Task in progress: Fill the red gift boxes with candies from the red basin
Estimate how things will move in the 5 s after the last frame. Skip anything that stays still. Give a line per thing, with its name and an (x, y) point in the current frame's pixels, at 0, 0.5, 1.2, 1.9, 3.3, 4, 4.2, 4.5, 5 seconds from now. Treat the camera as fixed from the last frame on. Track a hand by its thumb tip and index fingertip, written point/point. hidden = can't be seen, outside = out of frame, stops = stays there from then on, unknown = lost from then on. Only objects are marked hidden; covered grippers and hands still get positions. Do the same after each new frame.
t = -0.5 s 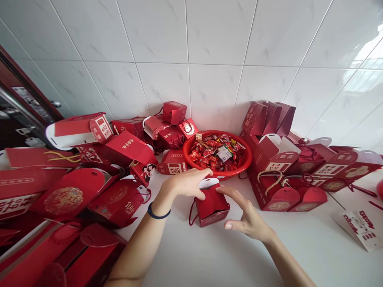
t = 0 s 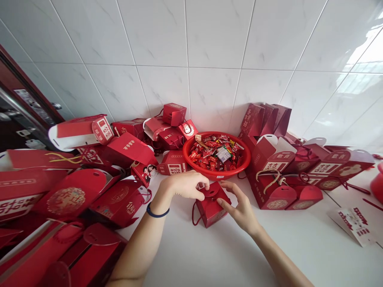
left hand: (202, 198)/(207, 194) (209, 194)/(208, 198) (224, 189)/(216, 201) (217, 199)/(218, 199) (214, 198)/(215, 202) (214, 197)/(215, 204) (215, 197)/(215, 204) (215, 198)/(216, 203) (217, 195)/(218, 197)
right hand: (219, 197)/(219, 186) (220, 196)/(221, 188) (225, 197)/(226, 197) (224, 197)/(226, 198) (219, 198)/(220, 198) (219, 200)/(217, 199) (221, 200)/(218, 199) (221, 200)/(218, 199) (227, 188)/(223, 187)

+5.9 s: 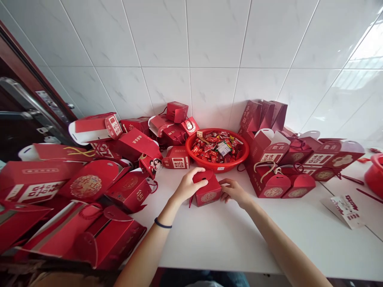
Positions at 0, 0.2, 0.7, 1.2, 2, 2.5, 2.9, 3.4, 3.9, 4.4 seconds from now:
red gift box with gold round emblem and cord handles: (207, 188) (206, 188) (206, 189) (206, 187) (207, 188) (207, 187) (218, 191) (221, 186) (223, 191) (223, 192)
left hand: (205, 181)/(205, 171) (206, 181)/(205, 171) (198, 176)/(195, 167) (193, 192)/(193, 177) (185, 181)/(184, 174) (190, 172)/(192, 164) (213, 166)/(220, 157) (219, 178)/(223, 154) (222, 185)/(220, 179) (222, 185)/(222, 182)
right hand: (216, 188)/(218, 186) (221, 187)/(220, 180) (224, 172)/(225, 168) (216, 190)/(218, 186) (227, 174)/(227, 169) (224, 162)/(225, 160) (213, 168)/(215, 159) (220, 163)/(222, 158) (222, 172)/(223, 164) (219, 175)/(220, 168)

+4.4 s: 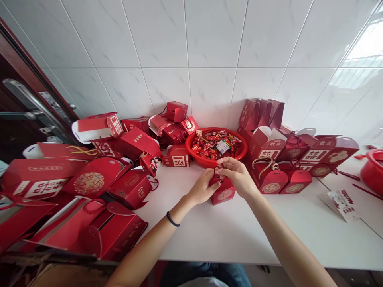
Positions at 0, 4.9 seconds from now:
red gift box with gold round emblem and cord handles: (222, 187) (320, 178)
left hand: (221, 181)/(221, 178) (176, 153)/(169, 155)

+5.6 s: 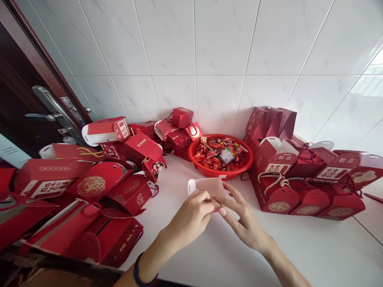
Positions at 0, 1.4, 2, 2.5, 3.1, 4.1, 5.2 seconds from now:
handful of red wrapped candies: hidden hidden hidden hidden hidden (225, 156) (237, 153)
left hand: (211, 209)/(225, 210) (213, 203)/(209, 186) (200, 175)/(200, 168) (218, 172)/(219, 164) (223, 172)/(220, 165) (221, 153)/(223, 144) (223, 171)/(227, 171)
right hand: (221, 208)/(212, 196) (225, 204)/(224, 181) (238, 184)/(235, 177) (230, 155)/(230, 156) (226, 151)/(227, 153) (221, 157)/(224, 152) (235, 145)/(237, 147)

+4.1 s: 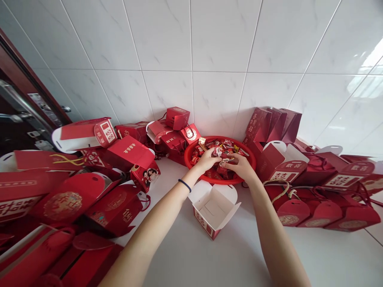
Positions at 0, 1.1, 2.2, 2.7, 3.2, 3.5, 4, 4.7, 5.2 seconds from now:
handful of red wrapped candies: (226, 162) (239, 160) (242, 156) (242, 157) (240, 156) (242, 154) (246, 153) stops
silver-backed candy packet: hidden (229, 167) (229, 166) (229, 166) (229, 166) (229, 166) (229, 166) (229, 166) (216, 149)
left hand: (221, 158)/(223, 148) (223, 178)/(228, 178) (213, 150)/(217, 149) (218, 138)/(215, 147) (222, 144)/(224, 147) (212, 150)/(216, 149) (219, 158)/(224, 153) (227, 165)/(229, 160) (213, 148)/(216, 140)
right hand: (221, 164)/(224, 157) (237, 150)/(238, 152) (241, 148)/(241, 149) (239, 148)/(238, 150) (237, 145)/(237, 148) (245, 144)/(244, 147) (249, 145)/(246, 147) stops

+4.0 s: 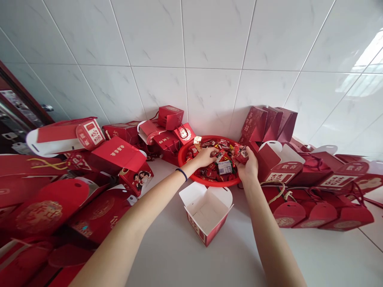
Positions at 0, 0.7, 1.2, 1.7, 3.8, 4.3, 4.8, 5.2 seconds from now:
handful of red wrapped candies: (241, 154) (242, 154) (242, 154) (241, 154) (241, 154) (237, 155) (233, 163) (233, 171)
silver-backed candy packet: (225, 167) (224, 167) (210, 150) hidden hidden hidden hidden hidden
small red wrapped candy: hidden hidden hidden hidden (233, 156) (219, 151) (208, 164) (200, 207)
left hand: (215, 158)/(220, 153) (223, 165)/(225, 161) (208, 148)/(211, 140) (220, 180)/(230, 177) (234, 163)/(235, 166) (219, 152)/(221, 149) (209, 165)/(208, 160) (213, 194)/(209, 193)
right hand: (245, 145)/(242, 147) (245, 147)/(243, 147) (245, 148)/(243, 148) (245, 149)/(243, 147) (244, 149)/(244, 147) (236, 149)/(238, 147) (217, 164)/(223, 161) (218, 176)/(221, 172)

